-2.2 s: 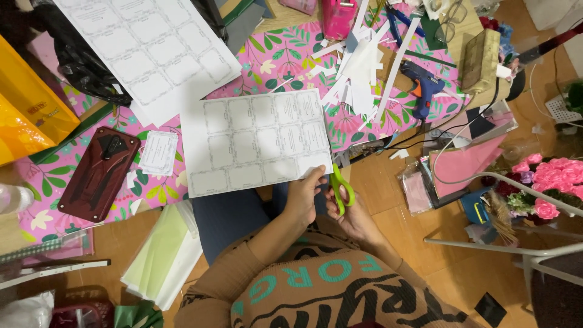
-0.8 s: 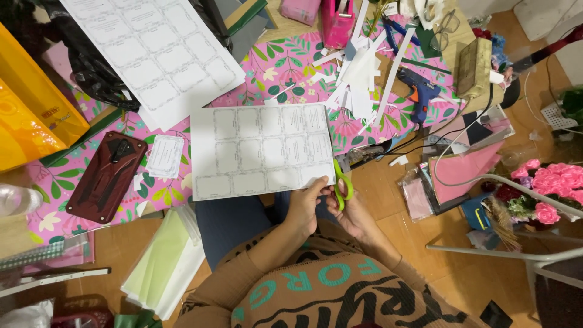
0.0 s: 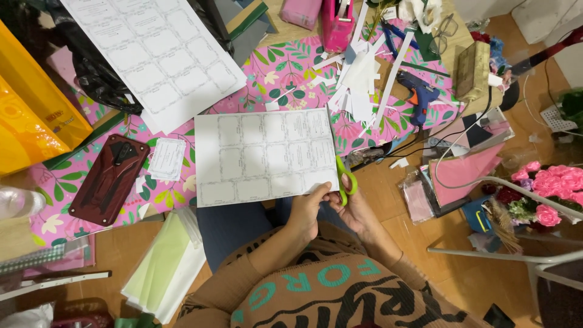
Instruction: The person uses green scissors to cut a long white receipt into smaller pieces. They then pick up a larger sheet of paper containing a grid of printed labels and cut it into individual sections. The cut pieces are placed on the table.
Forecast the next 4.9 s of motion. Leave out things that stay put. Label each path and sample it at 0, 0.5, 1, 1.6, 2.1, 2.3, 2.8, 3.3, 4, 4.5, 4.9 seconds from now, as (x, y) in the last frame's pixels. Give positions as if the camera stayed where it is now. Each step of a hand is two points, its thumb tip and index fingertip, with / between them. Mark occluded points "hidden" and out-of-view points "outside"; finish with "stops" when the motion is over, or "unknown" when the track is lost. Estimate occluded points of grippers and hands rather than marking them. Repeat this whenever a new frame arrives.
green-handled scissors: (342, 169) (348, 156) (368, 107) (391, 97) (368, 134) (355, 149) (333, 192) (308, 205) (284, 199) stops
white sheet of printed labels: (266, 157) (273, 148) (297, 95) (285, 108) (275, 119) (271, 120) (250, 96) (240, 100) (248, 111) stops
left hand: (334, 186)/(329, 190) (340, 175)/(334, 180) (354, 127)/(348, 128) (315, 157)/(310, 159) (265, 176)/(241, 158) (268, 177)/(247, 149) (255, 160)/(234, 129) (254, 163)/(223, 132) (257, 175)/(228, 147) stops
right hand: (338, 173)/(335, 186) (343, 158)/(338, 171) (367, 114)/(359, 126) (418, 108)/(386, 116) (384, 161)/(359, 162) (372, 174)/(350, 175) (350, 214)/(336, 216) (322, 224)/(312, 231) (296, 214)/(287, 223) (296, 215)/(288, 223) (296, 218)/(292, 226)

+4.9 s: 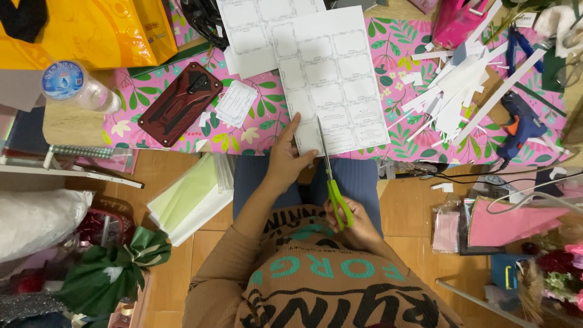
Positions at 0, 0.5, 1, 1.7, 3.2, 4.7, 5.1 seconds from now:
green-handled scissors: (332, 185) (332, 186) (331, 183) (332, 180) (333, 177) (332, 160) (334, 157)
white sheet of printed labels: (331, 84) (330, 85) (332, 91) (336, 98) (340, 104) (340, 112) (341, 114)
left hand: (314, 151)/(296, 114) (316, 153)/(296, 115) (317, 159)/(299, 121) (318, 166)/(301, 128) (322, 173)/(304, 135) (324, 181)/(305, 142) (322, 178)/(303, 139)
right hand: (337, 206)/(329, 211) (334, 207)/(330, 214) (334, 200)/(327, 209) (334, 197)/(327, 207) (333, 187)/(325, 199) (334, 173)/(333, 188) (344, 167)/(334, 183)

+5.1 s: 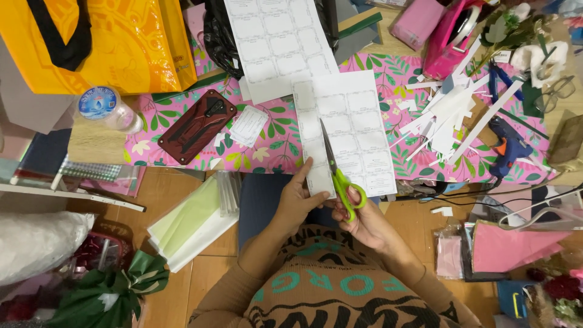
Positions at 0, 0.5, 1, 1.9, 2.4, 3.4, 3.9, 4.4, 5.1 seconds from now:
green-handled scissors: (338, 175) (338, 174) (335, 176) (333, 169) (332, 167) (338, 161) stops
white sheet of printed labels: (344, 136) (347, 135) (345, 134) (340, 132) (339, 133) (346, 143) (352, 148) stops
left hand: (328, 195)/(309, 159) (324, 191)/(308, 157) (323, 188)/(310, 159) (322, 186)/(307, 158) (324, 188)/(308, 160) (328, 196)/(314, 166) (334, 199)/(320, 170) stops
right hand: (348, 184)/(339, 200) (353, 183)/(333, 202) (343, 188)/(334, 205) (340, 181)/(335, 196) (335, 179)/(336, 192) (342, 174)/(339, 187) (343, 167)/(331, 175) (341, 167)/(326, 173) (340, 166)/(333, 174)

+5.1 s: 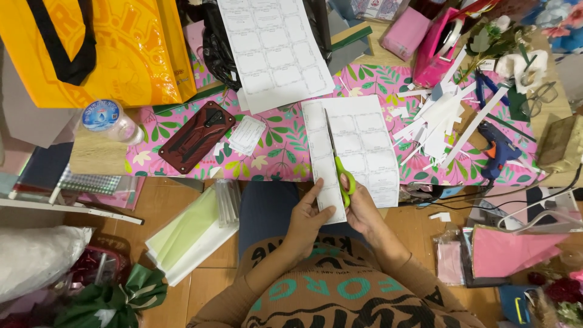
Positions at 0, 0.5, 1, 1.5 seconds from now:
green-handled scissors: (339, 164) (343, 157) (346, 153) (352, 146)
left hand: (334, 208)/(320, 179) (335, 210)/(321, 180) (336, 211)/(324, 180) (342, 210)/(332, 180)
right hand: (338, 172)/(331, 180) (350, 168)/(343, 181) (353, 163)/(345, 178) (356, 155)/(346, 169)

